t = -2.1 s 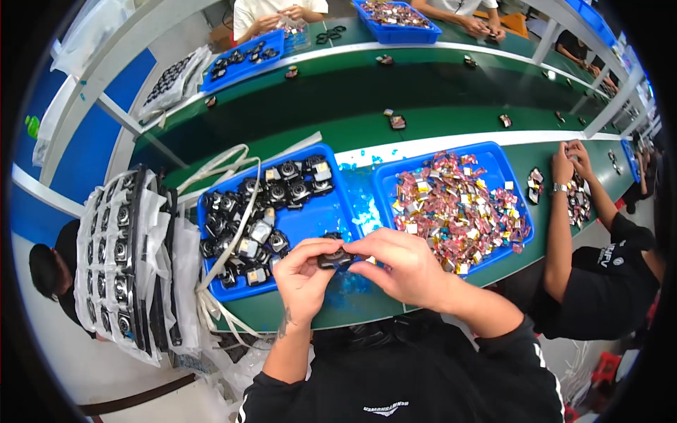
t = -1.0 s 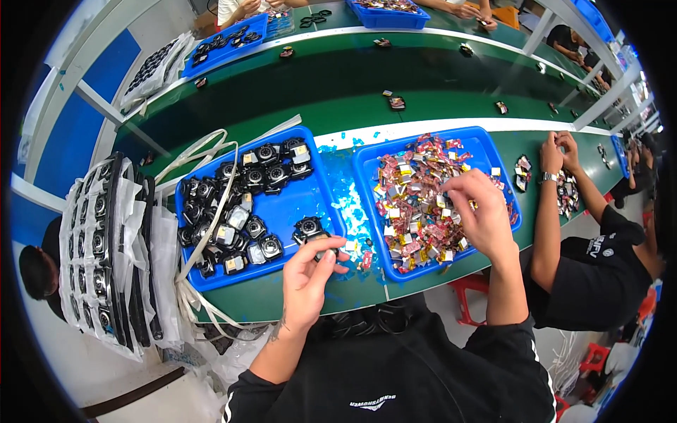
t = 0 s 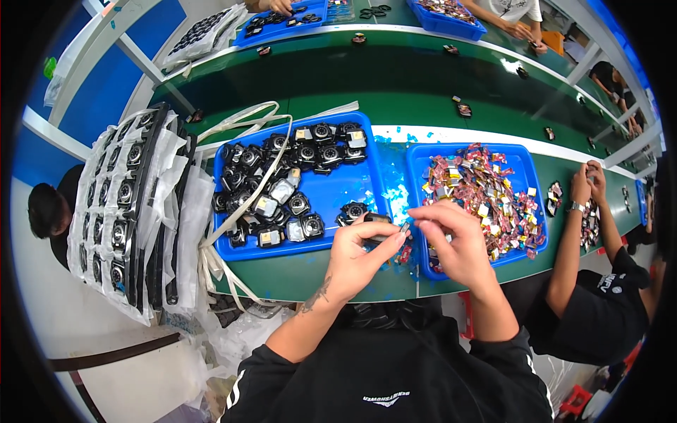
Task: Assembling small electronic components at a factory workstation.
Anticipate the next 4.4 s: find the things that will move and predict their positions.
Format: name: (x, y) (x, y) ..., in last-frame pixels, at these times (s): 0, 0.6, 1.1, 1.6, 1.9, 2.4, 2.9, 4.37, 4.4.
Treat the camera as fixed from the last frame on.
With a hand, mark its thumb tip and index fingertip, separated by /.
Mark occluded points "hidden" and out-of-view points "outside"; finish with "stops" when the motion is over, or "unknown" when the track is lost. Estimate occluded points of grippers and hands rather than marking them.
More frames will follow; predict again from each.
black watch housing: (377, 222) (392, 222) (399, 232) (405, 239) (407, 241) (412, 242) (404, 255) stops
red circuit board with battery: (405, 235) (398, 243) (403, 253) (411, 256) (415, 257) (422, 259) (426, 269) (418, 255) (415, 254)
left hand: (399, 240)/(403, 232) (393, 240)/(387, 191) (397, 251)/(401, 212) (393, 256)/(400, 218) (389, 261)/(395, 226) (394, 265)/(414, 244) (401, 280)/(408, 268) (404, 272)/(412, 244) (404, 272)/(413, 245)
right hand: (424, 228)/(415, 210) (407, 240)/(406, 228) (405, 241)/(407, 236) (405, 246)/(409, 244) (403, 252)/(419, 248) (420, 270)/(426, 250) (426, 275)/(424, 267) (410, 265)/(422, 234) (410, 265)/(421, 234)

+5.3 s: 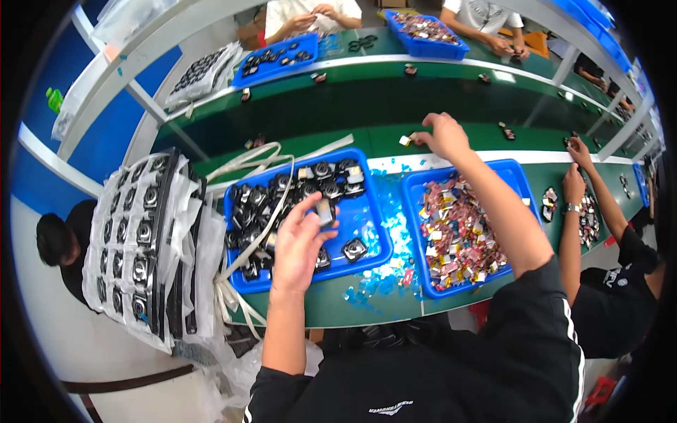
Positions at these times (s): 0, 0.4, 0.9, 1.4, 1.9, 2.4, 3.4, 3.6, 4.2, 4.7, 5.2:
black watch housing: (323, 211) (342, 243) (349, 243) (390, 258) (384, 262) (381, 266) (315, 305) (316, 308) (310, 306) stops
red circuit board with battery: hidden hidden (444, 227) (417, 272) (410, 274) (405, 275) (341, 306) (344, 309) (335, 307) stops
black watch housing: (354, 250) (354, 250) (354, 250) (354, 250) (354, 250) (354, 250) (354, 250) (354, 250) (335, 241) (324, 231) (324, 231)
left hand: (318, 218)/(319, 196) (338, 240)/(343, 231) (375, 261)/(374, 242) (412, 282)/(410, 273) (402, 282)/(400, 274) (399, 290)/(397, 281) (340, 310)/(337, 304) (340, 311)/(338, 306) (332, 308)/(330, 305) (335, 308)/(331, 304) (337, 306)/(333, 301)
right hand: (419, 138)/(426, 129) (444, 246)/(440, 230) (448, 232)/(448, 226) (420, 267)/(418, 264) (414, 268)/(414, 271) (410, 275)/(412, 277) (400, 215)/(395, 213) (404, 240)/(389, 227) (363, 242)/(362, 233) (378, 245)/(372, 239) (376, 243)/(371, 238)

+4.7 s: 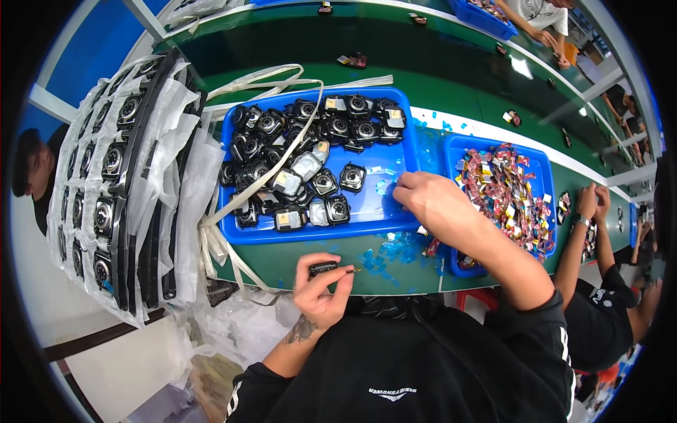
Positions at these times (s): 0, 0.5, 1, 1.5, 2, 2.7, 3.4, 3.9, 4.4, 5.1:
black watch housing: (324, 269) (327, 266) (326, 264) (326, 265) (325, 262) (372, 243) (446, 227) (446, 227) (443, 231) (441, 224)
red circuit board with battery: (352, 271) (355, 268) (353, 267) (354, 267) (353, 263) (399, 247) (451, 249) (447, 254) (442, 252) (453, 244)
left hand: (349, 273)/(347, 268) (352, 270)/(350, 265) (351, 269)/(349, 262) (352, 268)/(350, 263) (349, 265)/(348, 259) (388, 245)/(391, 239) (430, 237)/(426, 197) (427, 245)/(429, 212) (423, 247)/(426, 215) (424, 241)/(444, 221)
right hand: (411, 207)/(404, 198) (406, 203)/(402, 196) (411, 198)/(407, 173) (405, 211)/(403, 207) (399, 200)/(400, 197) (408, 242)/(403, 224) (447, 237)/(447, 229) (442, 240)/(444, 231) (440, 241)/(447, 238) (451, 239)/(449, 226)

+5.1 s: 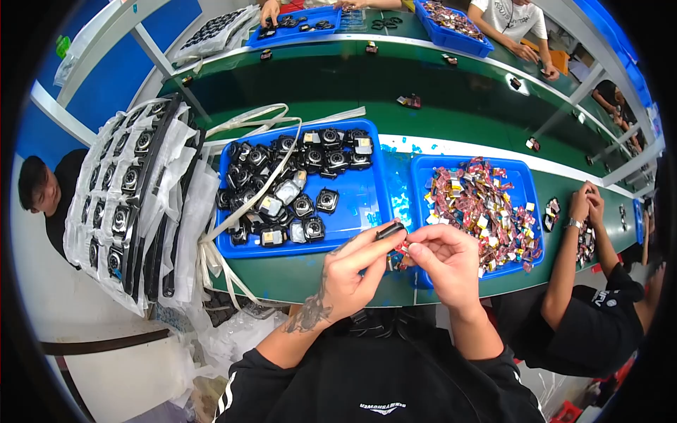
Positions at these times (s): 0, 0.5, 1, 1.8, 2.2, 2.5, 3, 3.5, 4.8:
black watch housing: (389, 231) (387, 237) (400, 242) (402, 230) (398, 242) (421, 196) (421, 114) (446, 123) (446, 123)
red circuit board with battery: (403, 249) (402, 263) (405, 252) (406, 254) (404, 264) (419, 216) (416, 115) (440, 121) (440, 121)
left hand: (385, 250)/(401, 230) (385, 260)/(390, 247) (397, 256)/(398, 251) (401, 252)/(404, 223) (400, 252)/(392, 210) (369, 319)/(366, 286) unknown
right hand: (411, 248)/(409, 236) (406, 258)/(403, 253) (412, 249)/(419, 230) (412, 243)/(429, 219) (410, 250)/(419, 223) (426, 197)/(428, 170) (419, 115)/(426, 106) (359, 182)/(354, 166) (470, 318)/(471, 305)

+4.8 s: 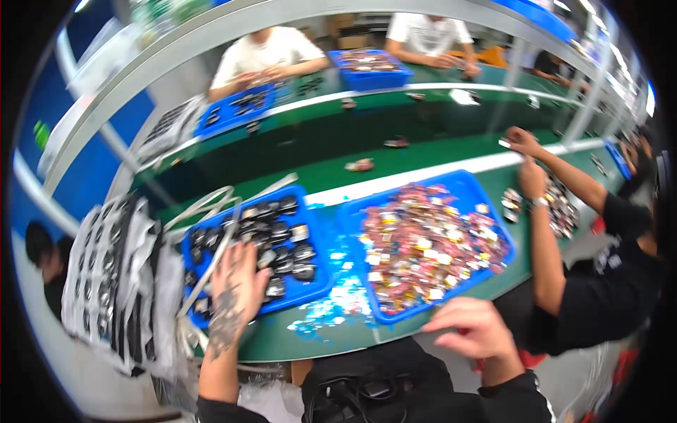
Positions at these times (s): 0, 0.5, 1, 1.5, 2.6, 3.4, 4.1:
black watch housing: hidden hidden (300, 237) (294, 246) (296, 237) (313, 251) (301, 246)
red circuit board with battery: hidden hidden hidden (391, 198) (324, 264) (332, 253) (324, 253)
left hand: (262, 269)/(250, 244) (300, 232)/(296, 221) (306, 236)/(301, 229) (300, 236)/(306, 223) (308, 246)/(313, 249) (332, 263)/(328, 257) (322, 255)/(320, 251)
right hand: (436, 339)/(430, 326) (378, 210)/(387, 205) (373, 232)/(372, 223) (386, 187)/(390, 192) (324, 259)/(324, 246) (330, 248)/(333, 247) (348, 245)/(343, 235)

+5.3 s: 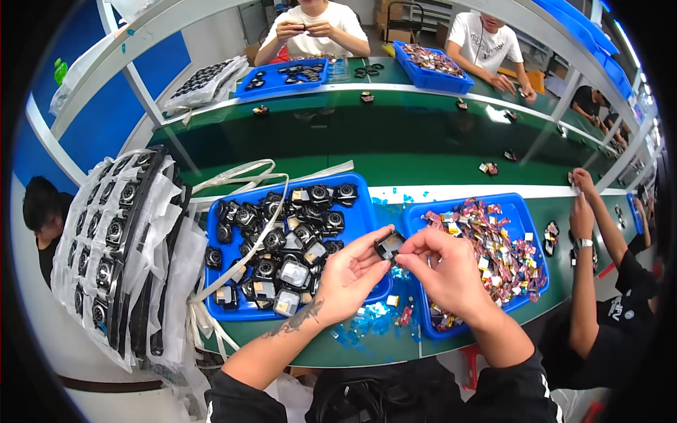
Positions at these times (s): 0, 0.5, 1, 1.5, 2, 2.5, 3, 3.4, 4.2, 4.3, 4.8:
black watch housing: (390, 245) (392, 247) (394, 251) (395, 245) (391, 263) (396, 261) (397, 264) (394, 266) (413, 166) (406, 167) (411, 162)
red circuit board with battery: (398, 262) (397, 274) (397, 272) (396, 270) (404, 283) (407, 274) (403, 272) (408, 266) (407, 164) (402, 164) (410, 159)
left hand: (388, 267)/(386, 225) (390, 272)/(392, 234) (387, 273)/(394, 238) (385, 267)/(397, 246) (385, 278)/(397, 264) (397, 283)/(406, 260) (396, 281)/(398, 248) (395, 275)/(404, 252) (303, 246)/(295, 231) (300, 246)/(293, 232) (345, 234)/(343, 214)
right hand: (404, 258)/(407, 251) (399, 259)/(399, 254) (400, 261)/(416, 259) (403, 281)/(408, 263) (413, 275)/(410, 273) (409, 277)/(420, 259) (406, 273)/(423, 259) (405, 269)/(415, 250) (405, 170)/(419, 152) (404, 171)/(416, 151) (440, 224)/(447, 216)

